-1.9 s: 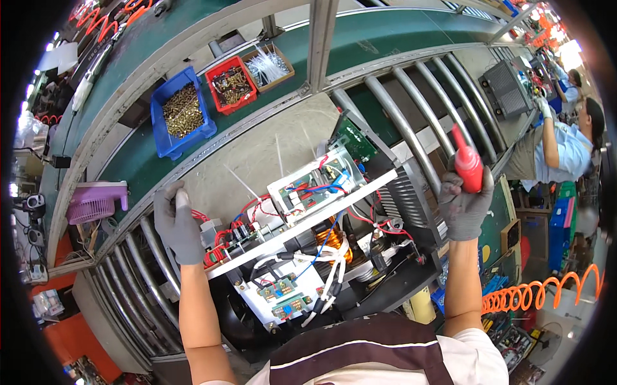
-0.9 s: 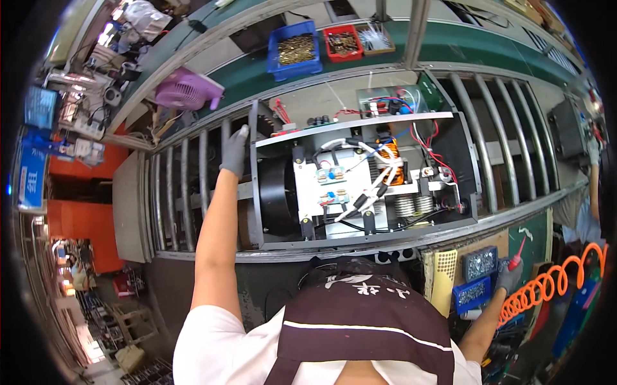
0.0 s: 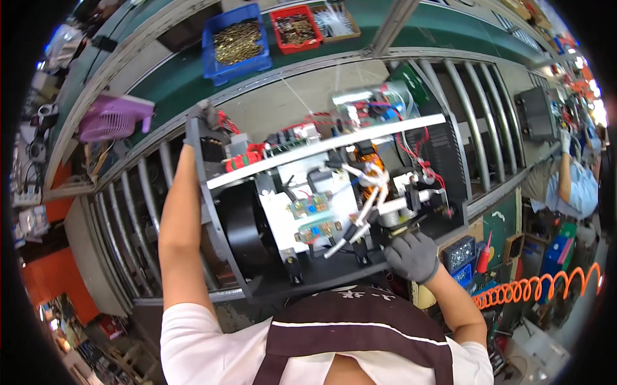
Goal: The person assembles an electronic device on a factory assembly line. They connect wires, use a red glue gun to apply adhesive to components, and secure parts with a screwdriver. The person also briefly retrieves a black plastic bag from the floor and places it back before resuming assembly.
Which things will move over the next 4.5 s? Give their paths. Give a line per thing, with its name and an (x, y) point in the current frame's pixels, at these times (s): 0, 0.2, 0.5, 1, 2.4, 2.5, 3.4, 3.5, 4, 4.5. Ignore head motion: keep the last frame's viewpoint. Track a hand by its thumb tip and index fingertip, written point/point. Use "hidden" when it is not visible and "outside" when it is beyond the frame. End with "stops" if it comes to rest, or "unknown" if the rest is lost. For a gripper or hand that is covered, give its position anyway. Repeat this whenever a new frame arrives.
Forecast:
open metal electronic device chassis: (328, 188) (324, 149) (325, 140) (336, 181) (331, 205) (332, 201) (344, 271) stops
red wires with ring terminals: hidden hidden hidden hidden (224, 336) (224, 336) (225, 306) (226, 325) (230, 316) (215, 330)
left hand: (208, 97)/(207, 115) (207, 75)/(207, 87) (195, 80)/(193, 96) (134, 117)/(142, 139) (204, 320)/(209, 306) (213, 317)/(213, 303) (209, 252)/(201, 257) (206, 248)/(212, 263) (220, 265)/(223, 273) (201, 298)/(206, 305)
right hand: (392, 253)/(393, 250) (381, 219)/(379, 212) (375, 213)/(369, 205) (363, 250)/(363, 247) (456, 194)/(440, 180) (458, 199)/(445, 182) (261, 335)/(267, 322) (237, 323)/(246, 299) (247, 280)/(253, 278) (254, 291)/(259, 287)

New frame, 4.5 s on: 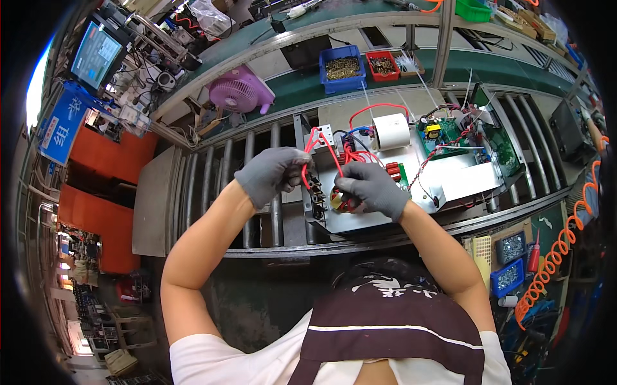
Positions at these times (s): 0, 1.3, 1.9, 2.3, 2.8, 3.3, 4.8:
left hand: (304, 154)/(304, 163) (289, 165)/(303, 165) (304, 178)/(314, 162) (308, 188)/(315, 167) (304, 197)/(295, 169) (299, 204)/(281, 174) (433, 251)/(442, 243)
right hand: (340, 179)/(342, 186) (324, 196)/(328, 192) (316, 197)/(318, 190) (330, 183)/(325, 164) (328, 175)/(332, 175) (319, 177)/(323, 174) (472, 252)/(473, 240)

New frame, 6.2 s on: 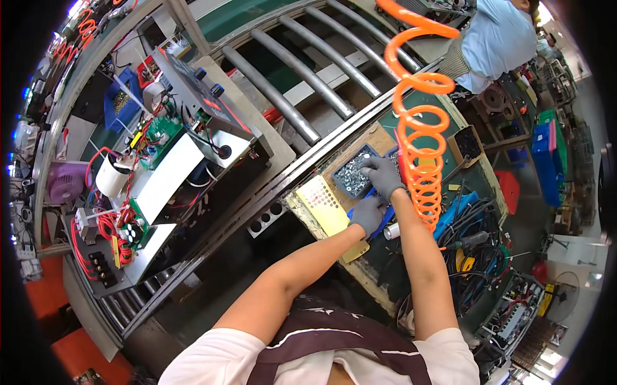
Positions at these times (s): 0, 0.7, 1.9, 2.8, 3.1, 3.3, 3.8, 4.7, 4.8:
handful of small silver nuts: hidden (331, 240) (148, 303) (147, 302) hidden hidden hidden hidden hidden
left hand: (384, 207)/(384, 203) (330, 223)/(337, 228) (140, 288)/(144, 286) stops
right hand: (361, 172)/(361, 167) (355, 188)/(348, 185) (119, 262)/(120, 259) (117, 260)/(113, 256) (118, 259)/(113, 257) (117, 258)/(112, 254) (106, 246)/(106, 240) (141, 275)/(130, 266) (147, 278)/(134, 266)

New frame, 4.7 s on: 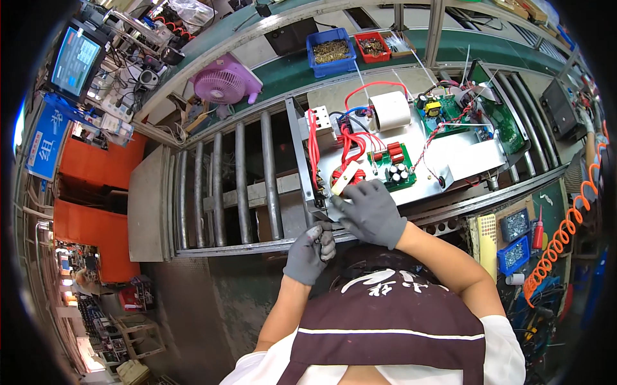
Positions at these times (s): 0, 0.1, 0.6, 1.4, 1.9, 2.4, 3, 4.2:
handful of small silver nuts: hidden hidden hidden (325, 245) (341, 245) (320, 242) hidden (321, 240)
left hand: (316, 226)/(328, 227) (315, 227)/(328, 227) (314, 228)/(326, 227) (316, 228)/(331, 225) (310, 223)/(347, 220) (312, 222)/(321, 227) stops
right hand: (345, 216)/(340, 199) (343, 221)/(338, 202) (334, 194)/(336, 189) (333, 192)/(331, 181) (350, 237)/(341, 230) (328, 195)/(326, 185) (327, 188)/(331, 186) (324, 188)/(327, 186)

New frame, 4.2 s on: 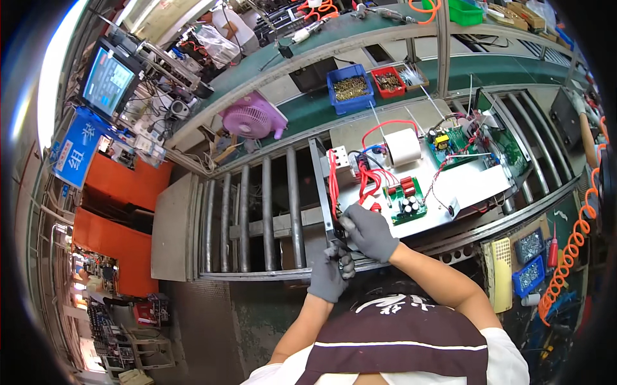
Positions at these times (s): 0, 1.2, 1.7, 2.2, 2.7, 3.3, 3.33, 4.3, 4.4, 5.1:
handful of small silver nuts: (340, 267) hidden hidden hidden (355, 274) (365, 268) (368, 267) (368, 270) (364, 273) (355, 274)
left hand: (334, 246)/(338, 254) (320, 241)/(327, 257) (321, 242)/(327, 256) (322, 245)/(324, 256) (347, 259)/(358, 261) (359, 254)/(370, 253) (363, 252)/(373, 252) (340, 254)/(370, 246) (345, 253)/(366, 251) (342, 255)/(354, 257)
right hand: (344, 219)/(347, 218) (334, 224)/(334, 215) (334, 225)/(334, 217) (329, 223)/(332, 219) (354, 212)/(356, 204) (358, 215)/(361, 215) (362, 214)/(365, 214) (373, 246)/(372, 238) (364, 223)/(365, 216) (353, 208)/(356, 206)

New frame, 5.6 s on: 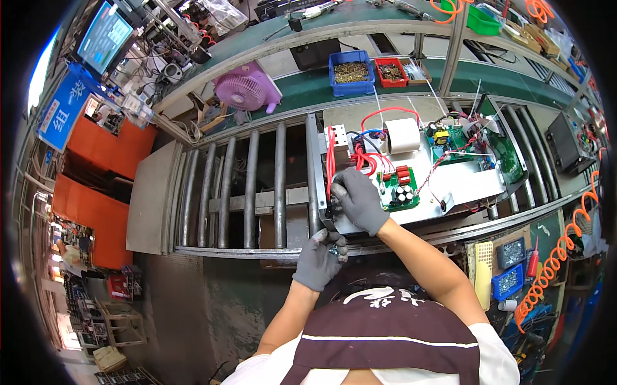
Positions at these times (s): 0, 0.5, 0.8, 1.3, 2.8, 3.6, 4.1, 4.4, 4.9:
handful of small silver nuts: (334, 250) (340, 253) (350, 249) (344, 254) hidden hidden hidden (344, 261) hidden
left hand: (322, 230)/(333, 236) (326, 239)/(346, 233) (322, 230)/(358, 220) (318, 229)/(345, 233) (319, 228)/(324, 240) (318, 228)/(323, 240) (316, 230)/(323, 240) (335, 245)/(343, 245) (455, 268)/(458, 268)
right hand: (335, 186)/(338, 184) (342, 177)/(344, 166) (360, 236)/(351, 230) (348, 196)/(351, 190) (327, 184)/(330, 179) (327, 186)/(329, 178) (326, 184)/(327, 184) (336, 187)/(333, 180) (471, 284)/(474, 279)

